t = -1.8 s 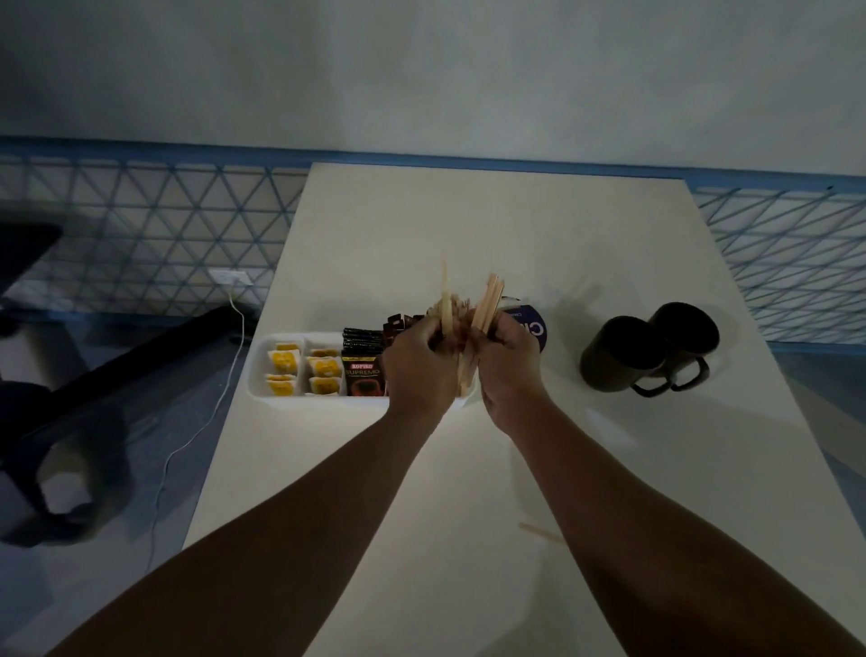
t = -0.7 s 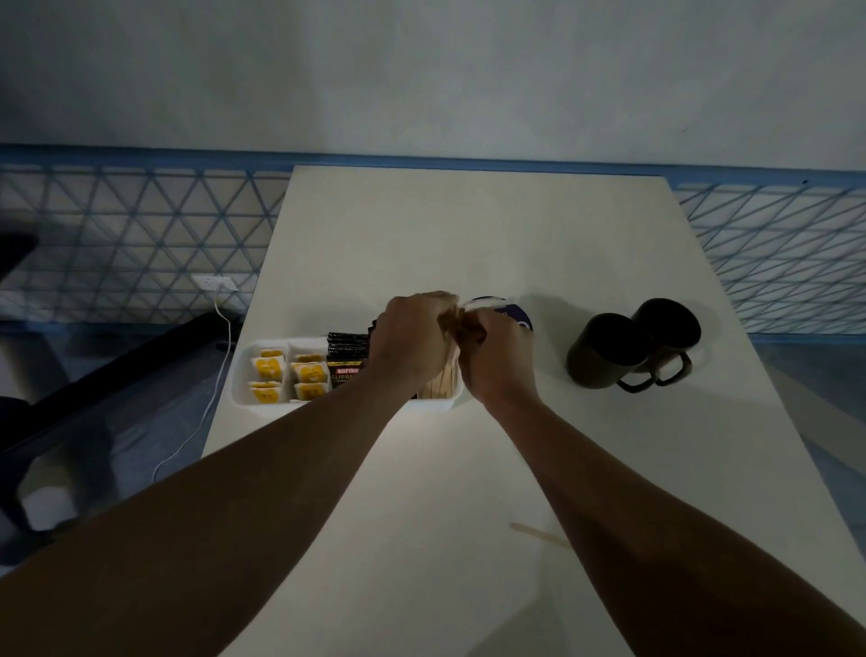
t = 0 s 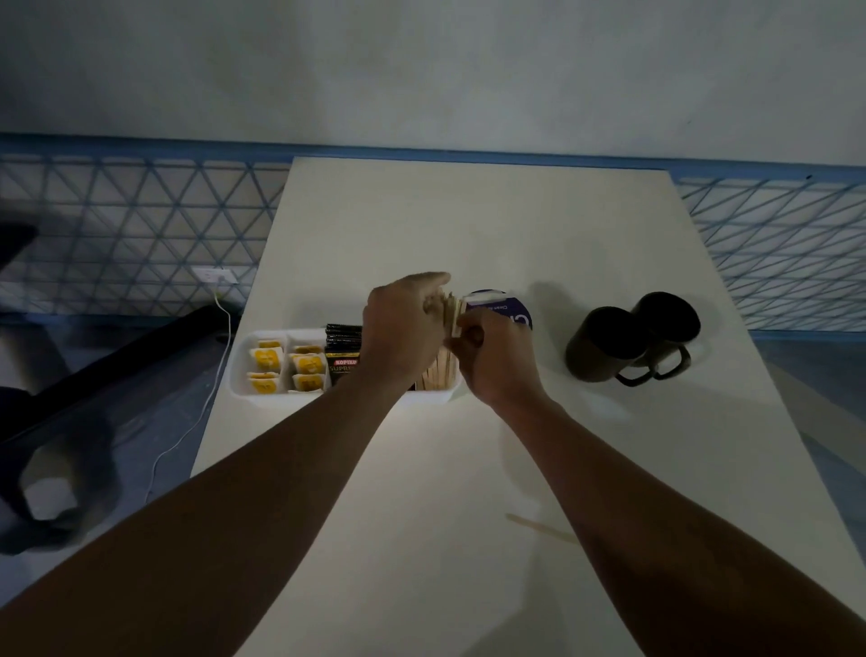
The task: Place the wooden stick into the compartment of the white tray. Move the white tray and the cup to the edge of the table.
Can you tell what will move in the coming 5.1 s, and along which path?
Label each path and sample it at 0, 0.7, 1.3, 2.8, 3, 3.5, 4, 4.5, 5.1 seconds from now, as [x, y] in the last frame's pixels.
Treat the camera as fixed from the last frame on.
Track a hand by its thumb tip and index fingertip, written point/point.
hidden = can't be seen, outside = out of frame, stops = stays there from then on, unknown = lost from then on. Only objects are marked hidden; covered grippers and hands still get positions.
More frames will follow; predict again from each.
single wooden stick: [544, 528] [544, 528] [526, 497] [476, 299] [460, 317] [476, 328] hidden hidden hidden
left hand: [432, 296]/[444, 267] [538, 423]/[538, 403] [492, 418]/[481, 378] [403, 338]/[399, 322] [385, 333]/[370, 300] [377, 332]/[370, 302] [351, 319]/[348, 297] [303, 357]/[254, 302] [295, 410]/[262, 351]
right hand: [450, 338]/[458, 329] [551, 494]/[550, 481] [575, 524]/[563, 524] [472, 318]/[461, 315] [455, 334]/[450, 350] [444, 351]/[440, 347] [455, 352]/[452, 344] [394, 396]/[441, 333] [398, 401]/[430, 345]

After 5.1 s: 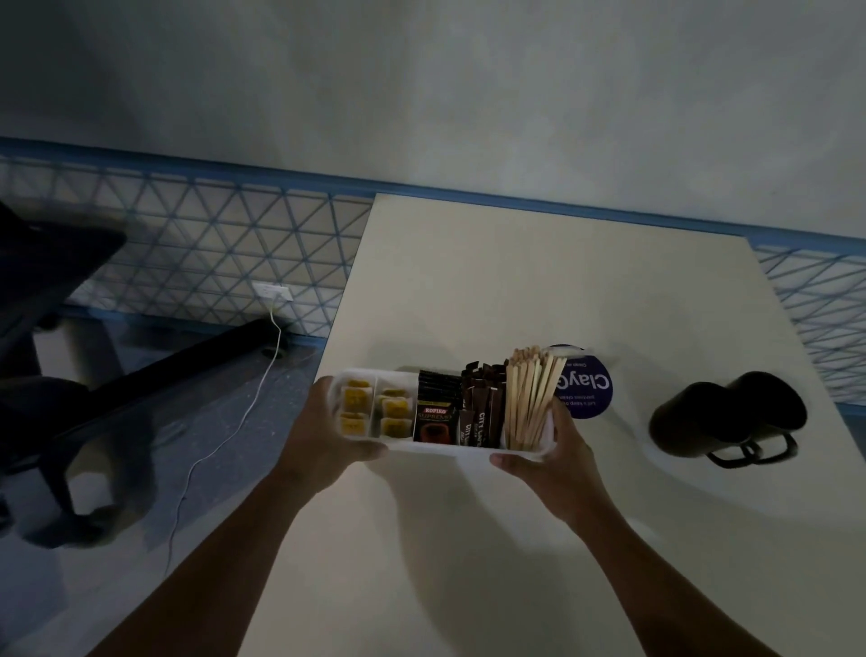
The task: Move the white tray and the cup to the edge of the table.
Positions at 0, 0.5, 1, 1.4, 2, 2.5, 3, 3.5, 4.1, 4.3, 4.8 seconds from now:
bundle of wooden sticks: [529, 397] [538, 321] [537, 221] [524, 204] stops
white compartment tray: [441, 419] [452, 345] [464, 244] [460, 225] stops
black mug: [694, 420] [694, 420] [694, 420] [694, 420] [694, 420] [694, 420] [694, 420] [694, 420] [694, 420] [698, 418] [673, 382]
black mug: [765, 408] [765, 408] [765, 408] [765, 408] [765, 408] [765, 408] [765, 408] [765, 408] [765, 408] [752, 408] [741, 395]
left hand: [386, 456]/[358, 392] [403, 371]/[375, 326] [423, 262]/[401, 227] [428, 232]/[406, 206] [430, 234]/[408, 202] [424, 235]/[391, 198] [528, 324]/[523, 305] [648, 444]/[647, 428] [796, 492]/[754, 451] [802, 471]/[759, 453] [703, 408]/[718, 432]
right hand: [490, 459]/[525, 404] [499, 378]/[530, 334] [505, 264]/[532, 238] [495, 241]/[520, 216] [497, 238]/[523, 214] [525, 254]/[552, 232] [607, 326]/[609, 321] [738, 450]/[736, 453] [799, 452]/[794, 448] [800, 443]/[773, 445] [767, 423]/[745, 437]

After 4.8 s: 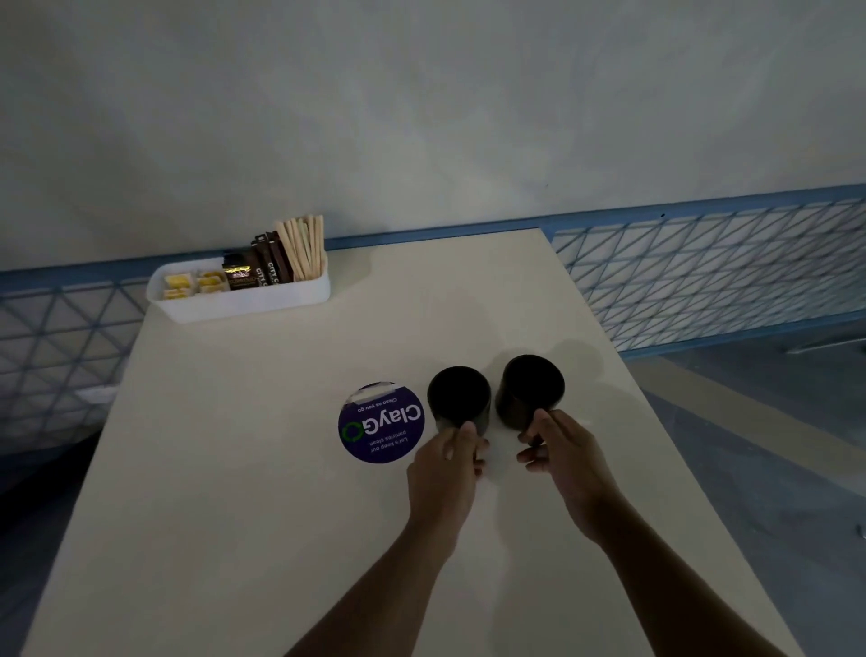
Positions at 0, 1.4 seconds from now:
black mug: [459, 400] [356, 254]
black mug: [529, 390] [417, 261]
left hand: [469, 426]/[488, 446] [358, 263]/[369, 277]
right hand: [539, 417]/[526, 437] [415, 262]/[408, 278]

